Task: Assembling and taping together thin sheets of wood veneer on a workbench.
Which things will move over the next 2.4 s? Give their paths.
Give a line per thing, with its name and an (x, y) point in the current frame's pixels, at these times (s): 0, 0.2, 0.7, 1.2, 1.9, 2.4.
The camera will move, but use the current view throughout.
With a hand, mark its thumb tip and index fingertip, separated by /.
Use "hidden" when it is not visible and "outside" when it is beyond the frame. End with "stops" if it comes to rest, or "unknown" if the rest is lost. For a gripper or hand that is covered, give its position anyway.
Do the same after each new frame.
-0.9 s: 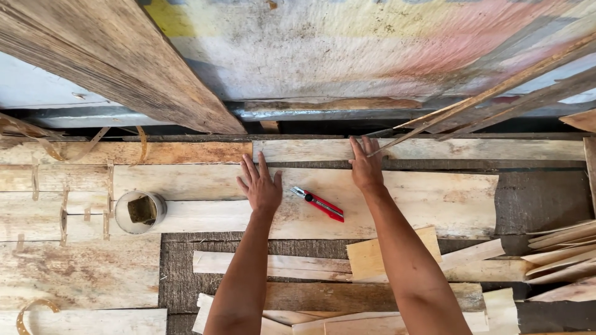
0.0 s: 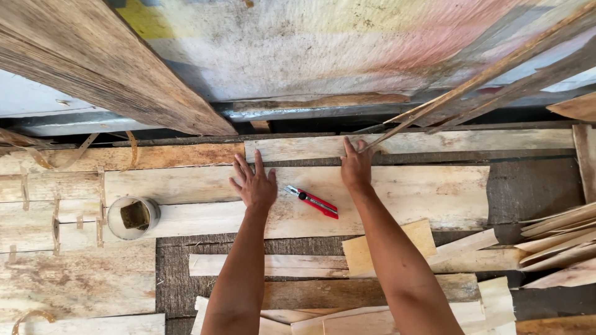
red utility knife: (313, 202) (313, 202) (313, 202) (313, 202) (309, 195) (349, 173)
left hand: (273, 169)/(256, 149) (273, 169)/(257, 149) (274, 169)/(258, 149) (254, 171)/(240, 148) (282, 206)/(275, 191) (318, 241)/(311, 201)
right hand: (342, 158)/(345, 137) (335, 157)/(345, 138) (336, 156)/(346, 137) (343, 159)/(348, 142) (310, 202)/(312, 192) (337, 171)/(348, 160)

